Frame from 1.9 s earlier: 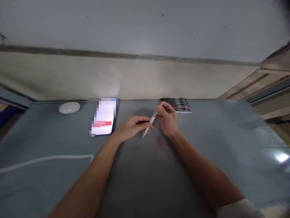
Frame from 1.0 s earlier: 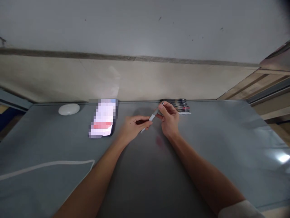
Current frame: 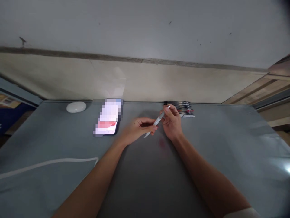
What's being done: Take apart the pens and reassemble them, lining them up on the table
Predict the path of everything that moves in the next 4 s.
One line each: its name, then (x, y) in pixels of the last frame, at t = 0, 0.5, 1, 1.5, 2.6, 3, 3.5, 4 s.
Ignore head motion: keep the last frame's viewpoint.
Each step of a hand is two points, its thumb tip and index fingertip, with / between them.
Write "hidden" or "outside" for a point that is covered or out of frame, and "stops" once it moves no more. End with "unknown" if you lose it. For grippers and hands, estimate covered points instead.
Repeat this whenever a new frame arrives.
left hand: (157, 127)/(159, 125) (155, 126)/(158, 131) (156, 126)/(157, 126) (156, 127)/(157, 124) (155, 126)/(158, 123) (155, 127)/(158, 132) (155, 127)/(158, 128) (156, 127)/(157, 126)

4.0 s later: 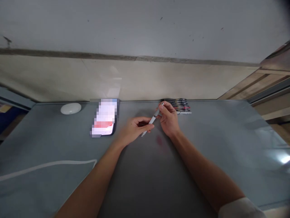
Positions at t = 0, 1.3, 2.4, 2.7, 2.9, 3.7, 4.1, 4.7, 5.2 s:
white front pen barrel: (148, 127) (147, 128) (146, 131) (145, 132) (144, 131) (144, 128) (143, 127) (148, 124) (151, 124)
grey rear pen barrel: (159, 110) (158, 111) (159, 110) (160, 107) (165, 96) hidden hidden hidden (161, 107)
black ink refill: hidden hidden (154, 119) (153, 119) (152, 115) (146, 113) (147, 112) (155, 115) (157, 116)
left hand: (153, 125)/(154, 124) (151, 124)/(154, 129) (151, 126)/(155, 123) (149, 126)/(154, 121) (148, 124)/(151, 120) (146, 121)/(148, 116) (146, 119)/(148, 115) (153, 124)/(153, 117) (155, 123)/(157, 128)
right hand: (160, 107)/(163, 105) (160, 108)/(161, 105) (161, 106)/(162, 102) (162, 104)/(164, 101) (168, 94)/(170, 92) (156, 113)/(153, 111) (155, 114)/(152, 110) (160, 110)/(160, 107) (160, 112)/(162, 109)

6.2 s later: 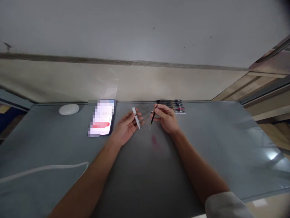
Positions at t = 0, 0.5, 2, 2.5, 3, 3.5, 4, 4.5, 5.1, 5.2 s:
right hand: (157, 110)/(156, 106) (152, 110)/(150, 107) (149, 110)/(149, 109) (151, 109)/(154, 109) (151, 109)/(150, 107) (152, 109)/(154, 108) stops

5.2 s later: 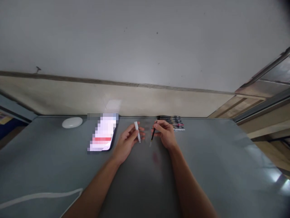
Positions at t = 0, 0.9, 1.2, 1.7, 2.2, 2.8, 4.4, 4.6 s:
white front pen barrel: (138, 132) (137, 132) (136, 132) (134, 131) (139, 134) (145, 137) (139, 134) (139, 133)
black ink refill: (154, 133) (155, 131) (154, 131) (152, 132) (154, 130) (157, 126) (144, 121) (144, 121)
left hand: (139, 130)/(140, 123) (139, 130)/(138, 124) (139, 130)/(139, 124) (137, 128)/(137, 123) (143, 134)/(143, 127) (147, 140)/(151, 138) (142, 132)/(144, 129) (143, 131)/(144, 129)
right hand: (155, 124)/(156, 123) (158, 123)/(157, 122) (158, 124)/(156, 122) (156, 125)/(154, 124) (159, 123)/(159, 122) (165, 120)/(165, 119) (154, 127)/(149, 127) (153, 126)/(151, 127)

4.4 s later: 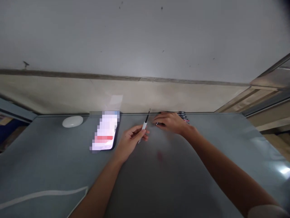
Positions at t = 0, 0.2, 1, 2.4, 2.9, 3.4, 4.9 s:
white front pen barrel: (142, 132) (142, 131) (142, 132) (144, 130) (144, 130) (147, 131) (149, 140)
grey rear pen barrel: hidden hidden (161, 119) (169, 116) (167, 118) (164, 118) (164, 127)
black ink refill: (147, 119) (147, 118) (141, 116) (152, 124) (152, 126) (154, 125) hidden
left hand: (146, 130)/(148, 127) (146, 130)/(147, 127) (144, 130)/(143, 122) (148, 131)/(151, 126) (148, 132)/(151, 128) (151, 132)/(153, 128) (157, 138)/(155, 147)
right hand: (157, 125)/(153, 125) (157, 123)/(154, 124) (162, 119)/(161, 115) (175, 114)/(176, 113) (172, 115)/(174, 114) (168, 117)/(169, 115) (169, 122)/(168, 121)

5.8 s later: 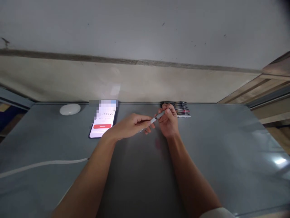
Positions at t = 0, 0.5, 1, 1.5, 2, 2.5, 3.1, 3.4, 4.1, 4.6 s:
left hand: (153, 123)/(154, 129) (152, 120)/(154, 121) (156, 127)/(156, 134) (153, 121)/(153, 124) (155, 126)/(154, 129) (152, 121)/(151, 128) (154, 122)/(153, 128) (152, 120)/(152, 127) (152, 119)/(151, 125) (154, 125)/(153, 134)

